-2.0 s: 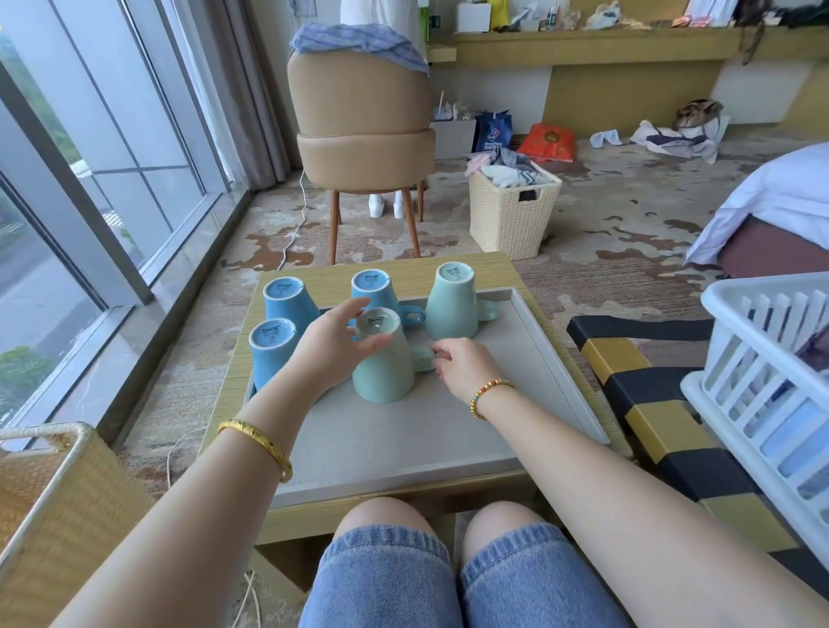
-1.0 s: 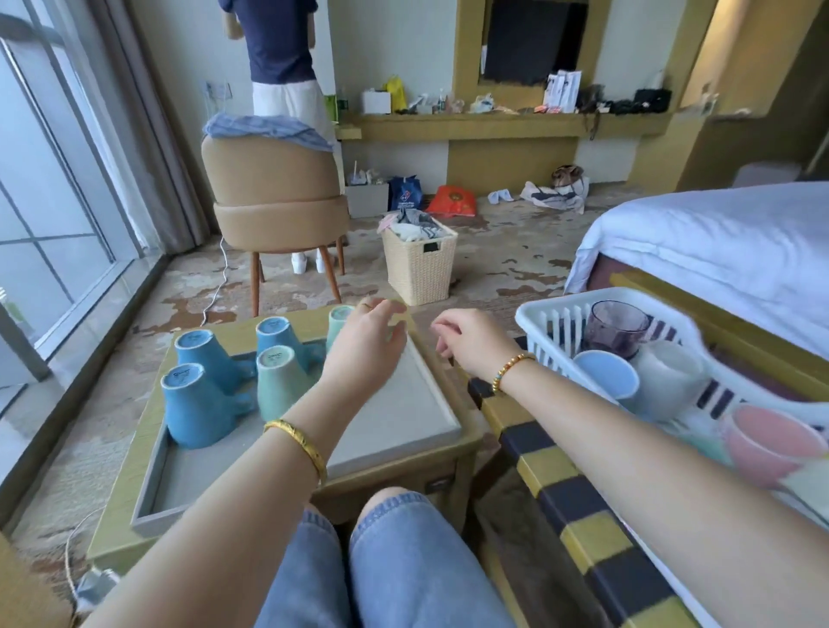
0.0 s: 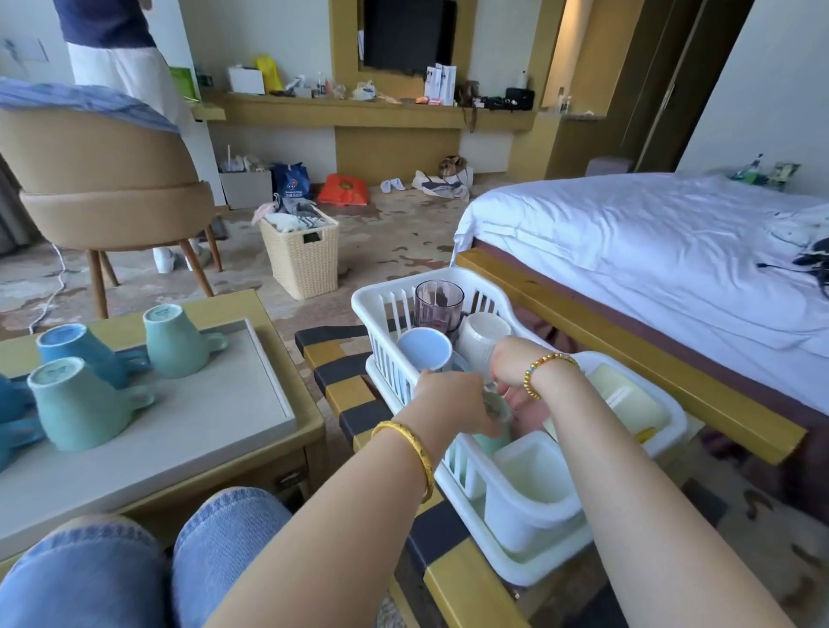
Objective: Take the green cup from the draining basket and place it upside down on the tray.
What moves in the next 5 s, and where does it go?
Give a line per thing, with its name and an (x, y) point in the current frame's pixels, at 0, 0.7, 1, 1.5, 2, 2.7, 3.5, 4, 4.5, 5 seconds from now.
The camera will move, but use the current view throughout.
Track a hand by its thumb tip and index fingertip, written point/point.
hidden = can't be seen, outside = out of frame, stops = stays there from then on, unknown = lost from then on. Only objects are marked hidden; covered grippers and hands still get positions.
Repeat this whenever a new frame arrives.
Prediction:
mint green mug: (492, 422) (483, 398) (480, 373) (445, 347) (406, 325) (202, 355) (190, 372) (186, 371) (168, 373) (171, 373)
left hand: (500, 418)/(470, 400) (493, 381)/(461, 368) (477, 341)/(455, 338) (423, 307)/(415, 315) (377, 275)/(381, 303) (198, 308)/(190, 318) (198, 356)/(171, 343) (186, 349)/(154, 335) (89, 380)/(68, 357) (92, 379)/(68, 358)
right hand: (499, 372)/(492, 382) (500, 330)/(483, 322) (490, 324)/(478, 314) (476, 327)/(465, 340) (455, 314)/(448, 321) (259, 349)/(259, 351) (242, 365)/(238, 364) (235, 369)/(236, 356) (146, 360)/(186, 315) (150, 368)/(193, 311)

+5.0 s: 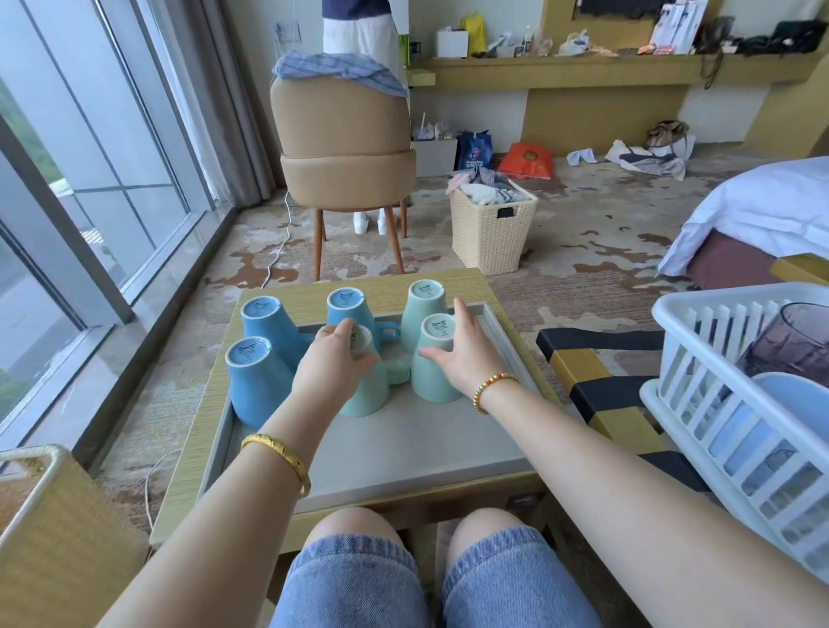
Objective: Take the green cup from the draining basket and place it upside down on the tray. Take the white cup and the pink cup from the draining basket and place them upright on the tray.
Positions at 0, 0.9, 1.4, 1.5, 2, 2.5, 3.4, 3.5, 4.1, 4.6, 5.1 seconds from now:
white mug with yellow print: hidden hidden hidden hidden hidden hidden (662, 438) (566, 422) (358, 431) (235, 472) (222, 473)
left hand: (373, 349)/(352, 323) (711, 337)/(710, 351) outside outside outside outside (528, 344)/(471, 321) (493, 355)/(432, 320) (379, 430)/(357, 349) (277, 463)/(286, 375) (283, 435)/(241, 377)
right hand: (419, 348)/(459, 293) (732, 328)/(717, 351) outside outside outside outside (589, 340)/(573, 325) (546, 343)/(532, 324) (397, 389)/(395, 349) (318, 401)/(316, 403) (317, 415)/(312, 420)

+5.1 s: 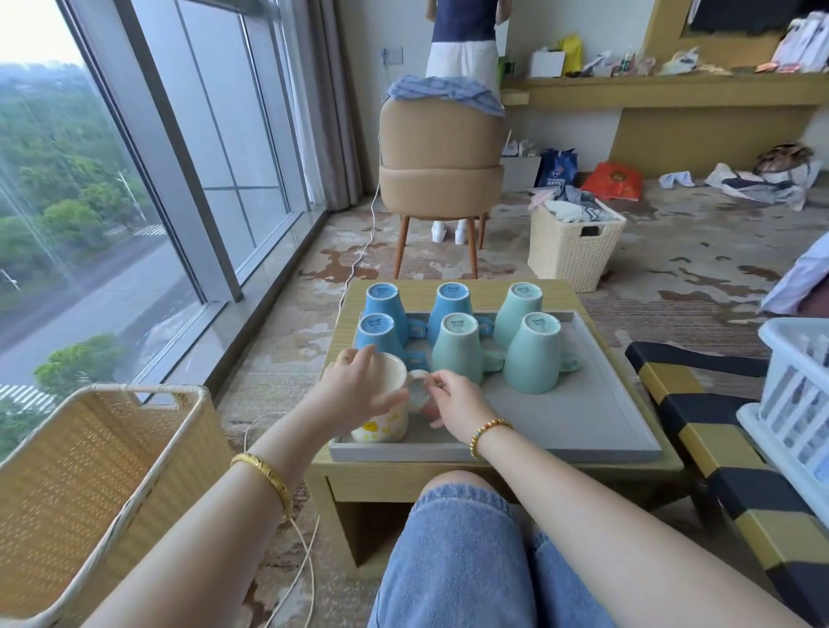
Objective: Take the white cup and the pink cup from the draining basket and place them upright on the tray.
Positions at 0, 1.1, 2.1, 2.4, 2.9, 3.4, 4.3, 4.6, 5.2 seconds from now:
white mug with yellow print: (381, 403) (377, 399) (359, 391) stops
left hand: (406, 392)/(372, 343) (403, 385)/(366, 344) outside outside outside outside outside outside outside/(777, 279)
right hand: (428, 383)/(422, 388) (428, 399)/(423, 403) outside outside outside outside outside outside outside

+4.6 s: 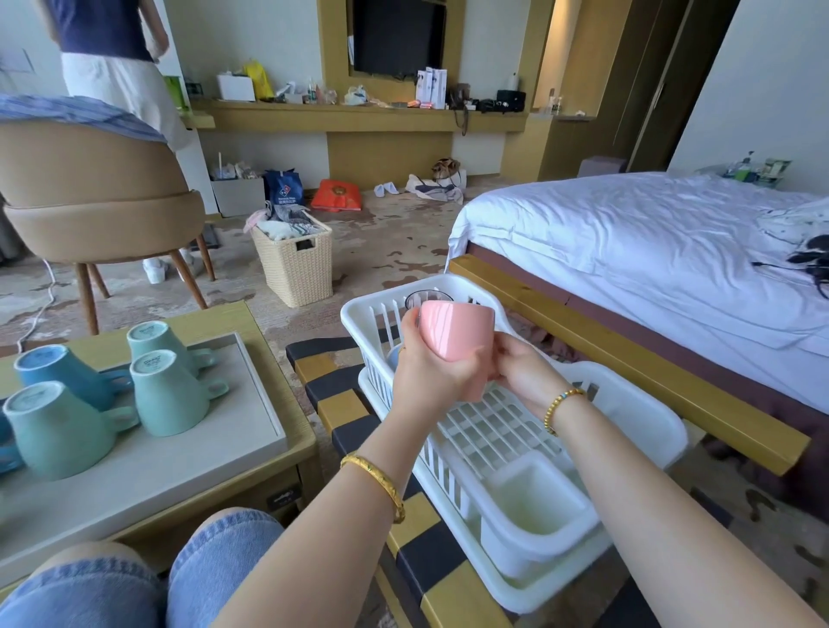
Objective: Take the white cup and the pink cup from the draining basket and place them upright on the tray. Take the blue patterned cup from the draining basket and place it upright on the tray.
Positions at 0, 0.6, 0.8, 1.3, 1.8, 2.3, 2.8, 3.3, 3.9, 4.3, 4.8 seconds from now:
pink mug: (457, 341) (264, 329) (130, 380) (21, 457) (26, 475) (44, 474) (56, 472) (47, 469) stops
light blue patterned mug: (396, 357) (396, 357) (396, 357) (396, 357) (396, 357) (396, 357) (396, 357) (396, 357) (396, 357) (418, 364) (425, 374)
left hand: (486, 346)/(422, 303) (307, 293)/(260, 283) (189, 327)/(137, 317) (81, 444)/(19, 396) (74, 479)/(19, 425) (91, 460)/(25, 423) (90, 458)/(18, 415) (273, 317)/(271, 321) (410, 374)/(417, 368) (408, 374)/(388, 336) (402, 375)/(392, 340)
right hand: (486, 348)/(468, 344) (350, 294)/(338, 309) (243, 326)/(235, 338) (136, 415)/(130, 430) (142, 448)/(117, 456) (139, 455)/(115, 465) (144, 459)/(134, 452) (319, 304)/(297, 310) (463, 344)/(449, 335) (413, 384)/(427, 342) (441, 405)/(443, 396)

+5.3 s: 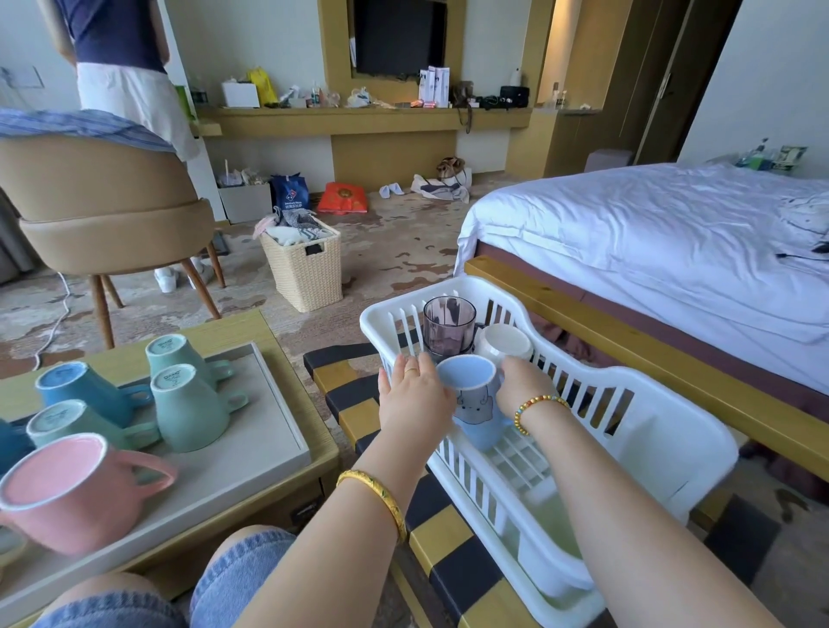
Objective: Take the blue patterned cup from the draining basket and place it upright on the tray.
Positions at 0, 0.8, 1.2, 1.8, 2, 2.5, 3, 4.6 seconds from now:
light blue patterned mug: (468, 390) (454, 315) (291, 354) (210, 421) (221, 425) (207, 436) (210, 435) (131, 437)
teal blue mug: (9, 442) (9, 442) (9, 442) (9, 442) (9, 442) (9, 442) (9, 442) outside
left hand: (444, 378)/(418, 345) (490, 345)/(428, 283) (321, 348)/(261, 297) (232, 436)/(170, 368) (242, 441)/(188, 371) (226, 445)/(186, 382) (232, 428)/(175, 406) outside
right hand: (508, 382)/(507, 388) (491, 308)/(476, 283) (346, 319)/(324, 308) (254, 403)/(249, 400) (264, 411)/(259, 407) (254, 415)/(244, 410) (263, 423)/(243, 414) outside

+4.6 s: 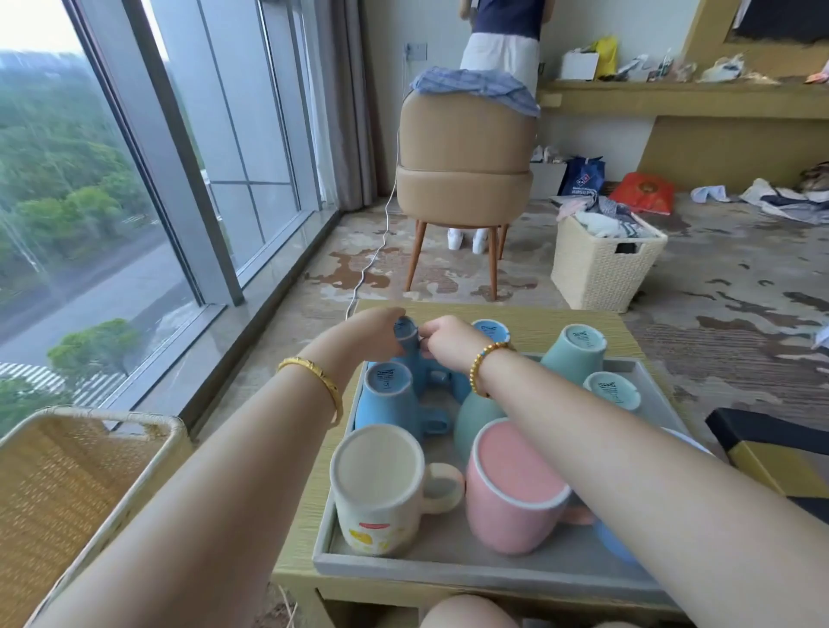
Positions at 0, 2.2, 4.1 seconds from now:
teal blue mug: (389, 399) (409, 393) (390, 401)
left hand: (404, 347)/(400, 308) (419, 396)/(393, 357) (382, 331)/(397, 310)
right hand: (434, 349)/(420, 361) (448, 387)/(425, 379) unknown

